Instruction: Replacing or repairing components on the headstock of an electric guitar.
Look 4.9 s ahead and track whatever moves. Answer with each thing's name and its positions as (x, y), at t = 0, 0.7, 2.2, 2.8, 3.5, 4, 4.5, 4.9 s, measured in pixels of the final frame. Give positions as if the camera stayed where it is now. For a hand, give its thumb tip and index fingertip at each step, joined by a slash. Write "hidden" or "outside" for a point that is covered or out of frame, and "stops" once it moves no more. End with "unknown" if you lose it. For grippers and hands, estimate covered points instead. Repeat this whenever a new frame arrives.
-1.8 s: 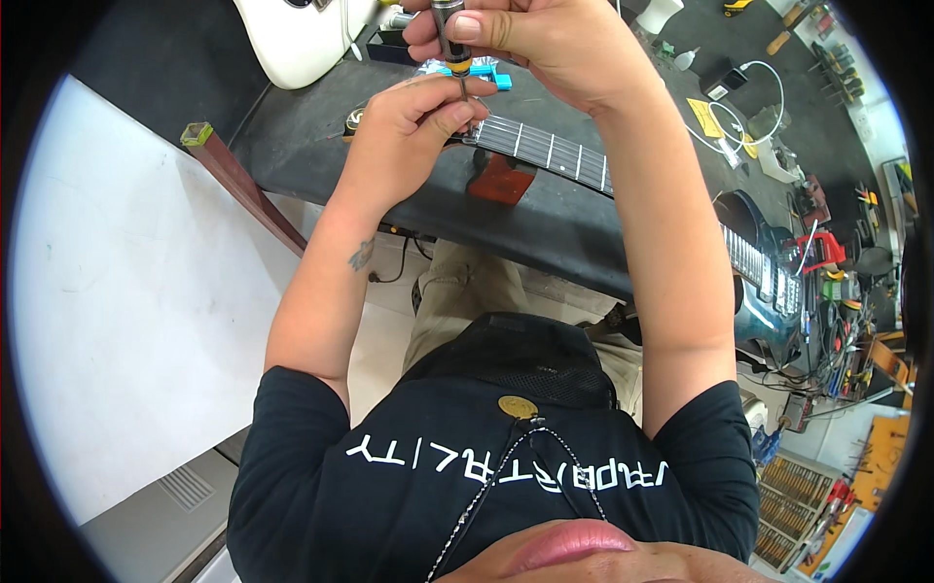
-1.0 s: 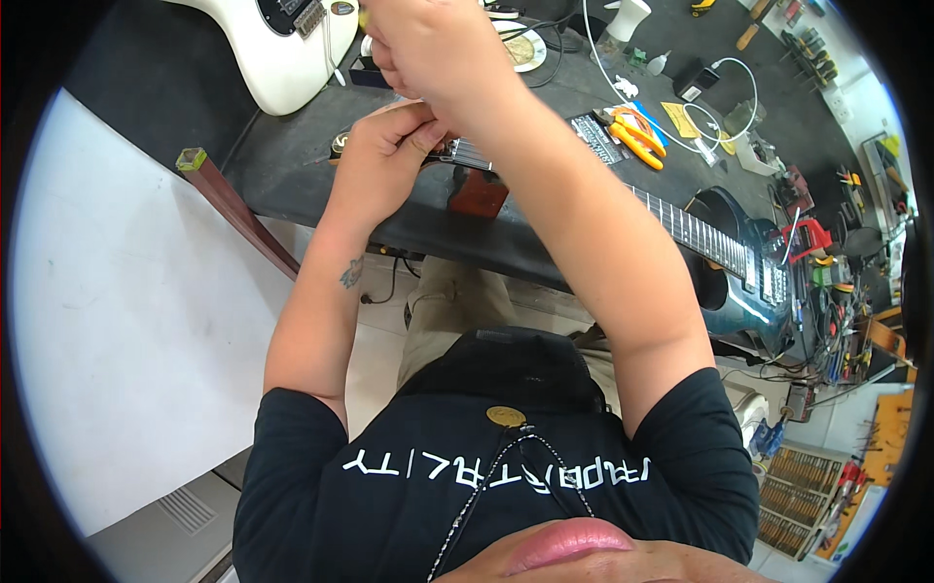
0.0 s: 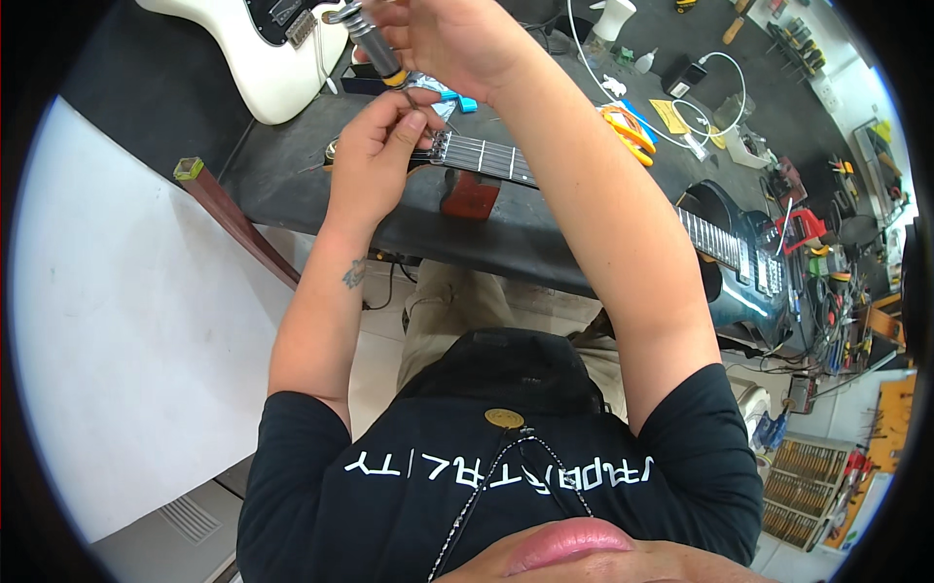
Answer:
small black and yellow screwdriver: (388, 67) (415, 73) (420, 78) (421, 79) (423, 80) (421, 56) (426, 67) (425, 64)
left hand: (427, 119)/(440, 107) (434, 120)/(440, 111) (431, 108)/(442, 108) (432, 106)/(441, 109) (434, 103)/(445, 105) (438, 92)/(448, 98) stops
right hand: outside/(344, 4) (421, 32)/outside (383, 32)/(374, 27) outside/(365, 29) outside/(374, 30) (409, 5)/outside (394, 46)/(368, 14) (374, 0)/(376, 20)

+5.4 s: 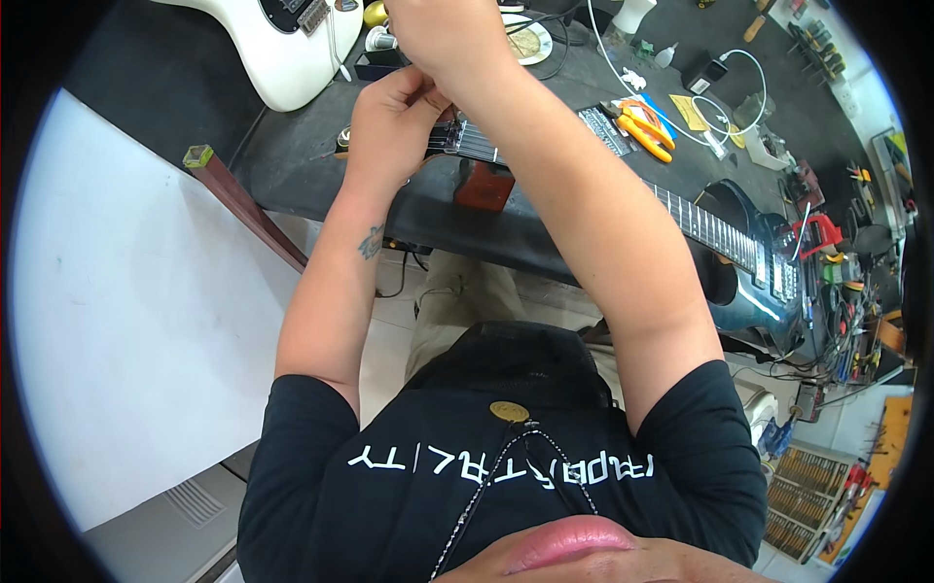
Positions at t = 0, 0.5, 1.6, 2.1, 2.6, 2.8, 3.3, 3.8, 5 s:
small black and yellow screwdriver: hidden hidden hidden (527, 94) (553, 99) stops
left hand: (457, 84)/(463, 83) (457, 87)/(465, 86) (540, 106)/(531, 111) (493, 93)/(490, 81) (600, 268)/(602, 264) (582, 242)/(578, 244) (574, 242)/(571, 241) (575, 243)/(573, 241) (579, 247)/(579, 244)
right hand: outside/(395, 5) outside/(379, 15) (746, 248)/(751, 245) (743, 239)/(748, 238) (746, 249)/(751, 250) (750, 249)/(754, 251) (746, 250)/(752, 255) (748, 252)/(755, 259) (749, 256)/(755, 262)

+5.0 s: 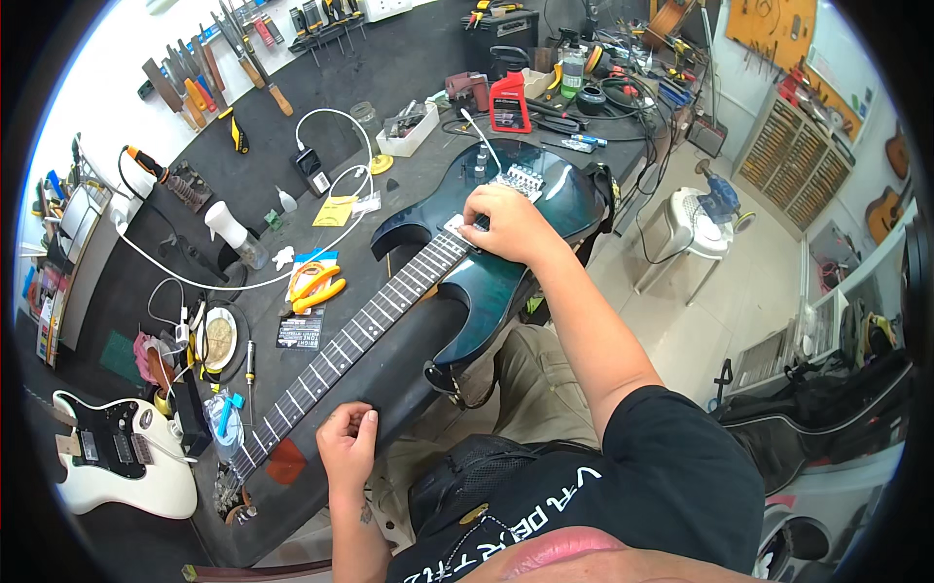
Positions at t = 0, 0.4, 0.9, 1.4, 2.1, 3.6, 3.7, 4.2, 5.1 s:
left hand: (370, 413)/(369, 411) (371, 413)/(369, 411) (371, 413)/(369, 411) (371, 414)/(369, 411) (374, 413)/(371, 412) (374, 413)/(372, 412) (374, 413)/(372, 412) (353, 412)/(348, 399) (319, 423)/(310, 381)

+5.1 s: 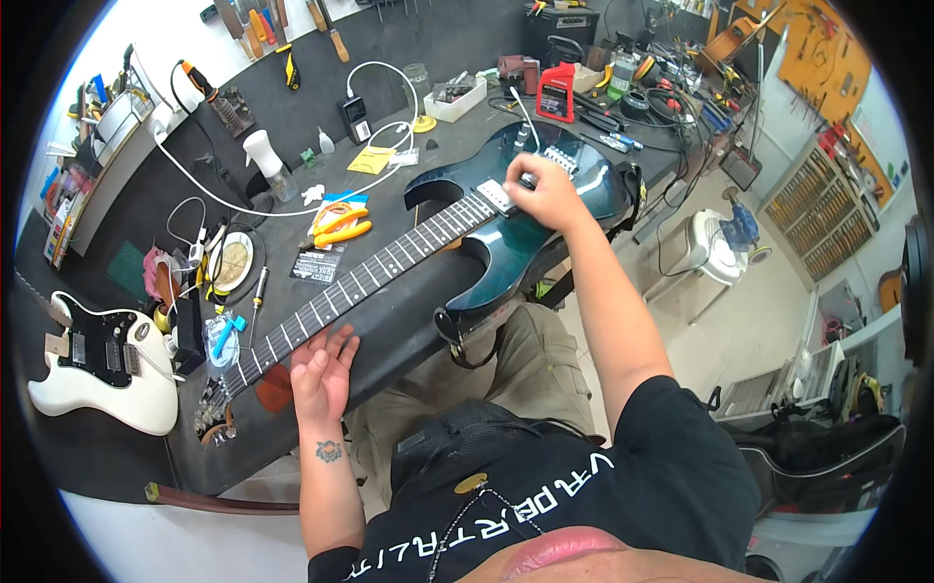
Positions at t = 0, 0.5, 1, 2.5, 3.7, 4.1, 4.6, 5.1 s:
left hand: (319, 355)/(318, 314) (319, 352)/(328, 315) (320, 357)/(327, 314) (321, 357)/(329, 316) (330, 320)/(343, 301) (347, 321)/(356, 295) (372, 308)/(390, 294) (397, 339)/(396, 320)
right hand: (510, 186)/(516, 181) (576, 158)/(576, 157) (575, 165)/(581, 163) (572, 167)/(579, 165) (580, 152)/(583, 156) (588, 143)/(587, 149) (579, 156)/(581, 159) (619, 205)/(620, 210)

